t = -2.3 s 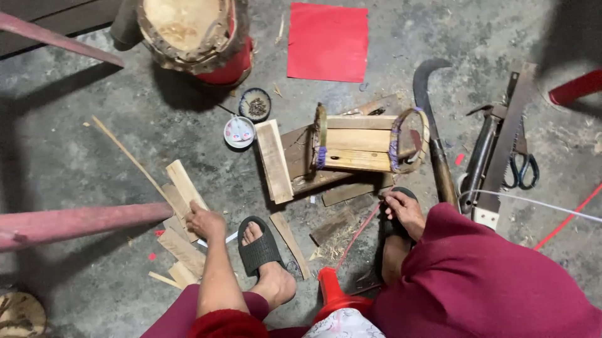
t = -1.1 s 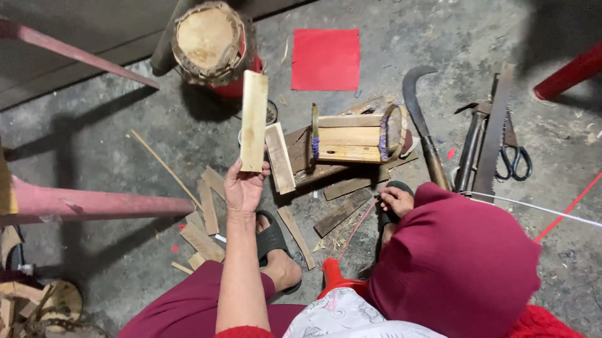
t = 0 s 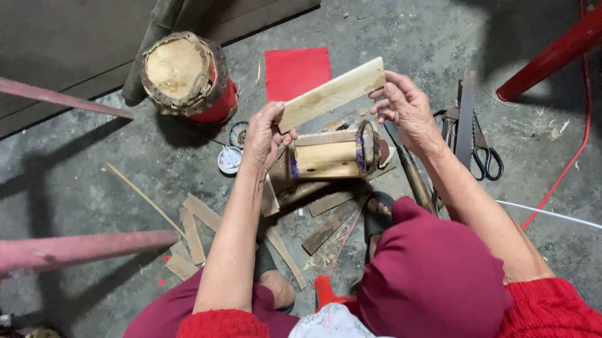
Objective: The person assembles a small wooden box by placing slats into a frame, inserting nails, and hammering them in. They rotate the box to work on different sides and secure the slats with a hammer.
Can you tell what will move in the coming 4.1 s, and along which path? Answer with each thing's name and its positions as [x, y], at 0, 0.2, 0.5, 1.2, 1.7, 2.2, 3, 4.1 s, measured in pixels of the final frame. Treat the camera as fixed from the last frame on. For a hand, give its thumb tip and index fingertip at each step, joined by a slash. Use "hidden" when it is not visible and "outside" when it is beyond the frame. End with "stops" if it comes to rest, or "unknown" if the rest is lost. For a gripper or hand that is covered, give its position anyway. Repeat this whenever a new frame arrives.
pale wooden slat: [330, 95] [338, 89] [330, 98] [328, 124] [330, 127] [328, 136] [326, 143] [328, 149]
left hand: [283, 105]/[288, 108] [292, 93]/[296, 96] [297, 102]/[294, 96] [290, 134]/[293, 126] [292, 135]/[295, 128] [290, 147]/[294, 149] [289, 156]/[294, 157] [290, 157]/[294, 160]
right hand: [388, 84]/[380, 74] [384, 81]/[381, 78] [365, 97]/[366, 94] [361, 119]/[360, 114] [366, 128]/[365, 122] [360, 132]/[362, 130] [358, 133]/[365, 123] [357, 141]/[361, 133]

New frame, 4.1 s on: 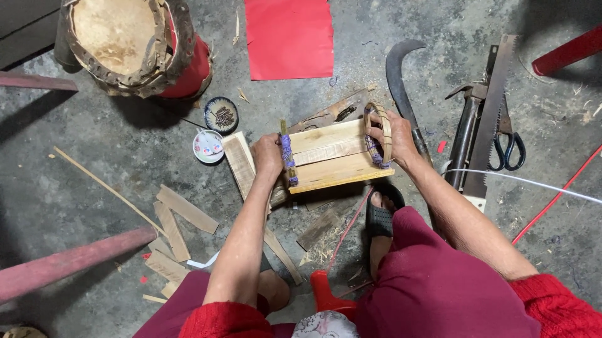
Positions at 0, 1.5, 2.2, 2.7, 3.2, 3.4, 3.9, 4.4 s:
wooden box frame with bamboo hoops: [331, 160] [333, 165] [333, 163] [329, 161] [324, 160] [325, 159] [315, 159] [316, 158]
left hand: [280, 146]/[285, 148] [279, 153]/[288, 155] [277, 155]/[289, 151] [278, 153]/[288, 149] [255, 138]/[258, 135] [260, 112]/[270, 114] [361, 145]/[360, 136] [366, 137]/[365, 133]
right hand: [363, 131]/[367, 120] [370, 142]/[374, 130] [371, 140]/[372, 128] [369, 135]/[371, 126] [368, 141]/[371, 134] stops

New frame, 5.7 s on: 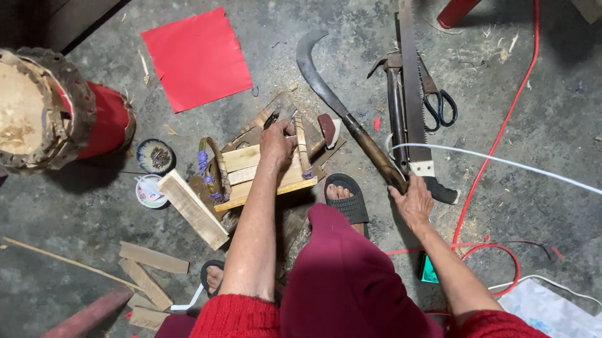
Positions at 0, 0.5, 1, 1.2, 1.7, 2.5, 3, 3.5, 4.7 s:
pale wooden slat: [254, 155] [254, 156] [254, 155] [256, 155] [260, 155] [279, 154] stops
wooden box frame with bamboo hoops: [257, 173] [256, 174] [257, 173] [260, 172] [270, 169] [284, 169] [286, 171] stops
curved billhook with wooden handle: [345, 115] [358, 113] [348, 118] stops
claw hammer: [395, 107] [410, 105] stops
hand saw with black and white handle: [413, 104] [428, 102] stops
left hand: [295, 141]/[295, 137] [292, 139]/[293, 136] [296, 141]/[296, 136] [300, 141]/[298, 136] [300, 139]/[300, 136] [172, 153]/[175, 156] [162, 165]/[160, 156] [164, 159]/[163, 159] [165, 159]/[163, 160]
right hand: [390, 189]/[408, 175] [411, 179]/[441, 154] [370, 180]/[370, 175] [320, 147]/[319, 143] [312, 137]/[310, 130] [319, 136]/[320, 132] [315, 151]/[317, 139] stops

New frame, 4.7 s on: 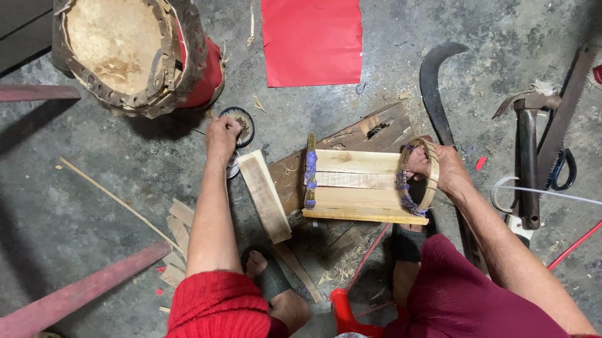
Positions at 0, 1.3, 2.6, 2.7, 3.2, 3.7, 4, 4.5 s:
pale wooden slat: [359, 162] [340, 158] [352, 158] [352, 158] [332, 153] [334, 152] [334, 151] [339, 153]
wooden box frame with bamboo hoops: [361, 183] [343, 176] [346, 176] [345, 176] [332, 171] [332, 171] [331, 170] [337, 172]
left hand: [238, 127]/[236, 128] [387, 142]/[389, 141] [320, 183]/[282, 175] [318, 182]/[275, 174] [376, 176]/[380, 180] [373, 171]/[376, 173] [376, 171]/[376, 172] [381, 174]/[376, 169]
right hand: [402, 170]/[408, 162] [407, 154]/[401, 151] [396, 160]/[397, 156] [394, 165]/[396, 163] [396, 162]/[396, 154] [398, 170]/[397, 165] [414, 156]/[408, 157] [398, 144]/[397, 143]

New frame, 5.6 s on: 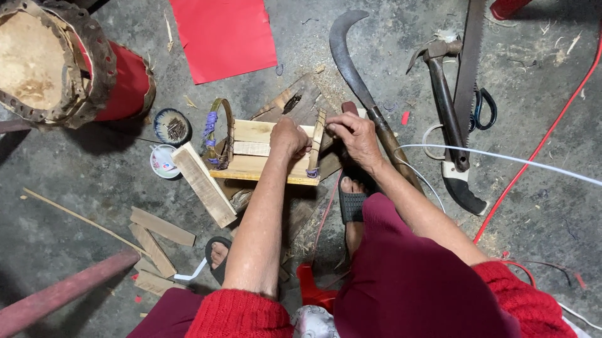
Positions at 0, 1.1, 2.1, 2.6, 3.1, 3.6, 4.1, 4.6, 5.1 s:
right hand: [329, 123]/[324, 120] [322, 131]/[328, 137] [322, 135]/[328, 140] [325, 128]/[324, 131] [324, 131]/[329, 137] [326, 127]/[325, 128] [324, 131]/[324, 133] [325, 135]/[331, 141] [322, 135]/[327, 139]

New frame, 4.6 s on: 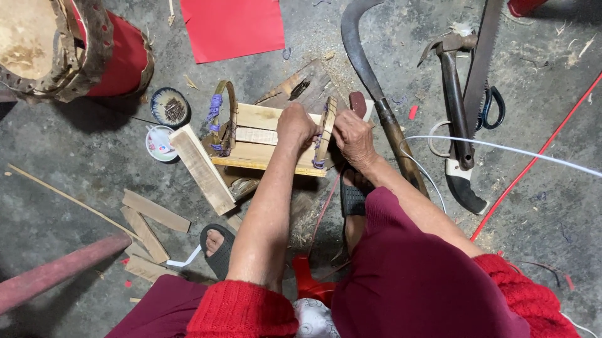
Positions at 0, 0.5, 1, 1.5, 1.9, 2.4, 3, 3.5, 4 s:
left hand: [319, 132]/[308, 126] [319, 125]/[321, 121] [316, 117]/[317, 117] [320, 124]/[325, 118] [321, 121]/[327, 117] [319, 122]/[325, 118] [319, 125]/[316, 115] [317, 121]/[320, 117] [322, 125]/[328, 116]
right hand: [330, 123]/[336, 129] [328, 122]/[333, 127] [331, 118]/[330, 120] [331, 122]/[334, 126] [329, 122]/[328, 125] [329, 123]/[327, 125] [335, 117]/[334, 114] [331, 119]/[332, 121] [330, 121]/[332, 119]

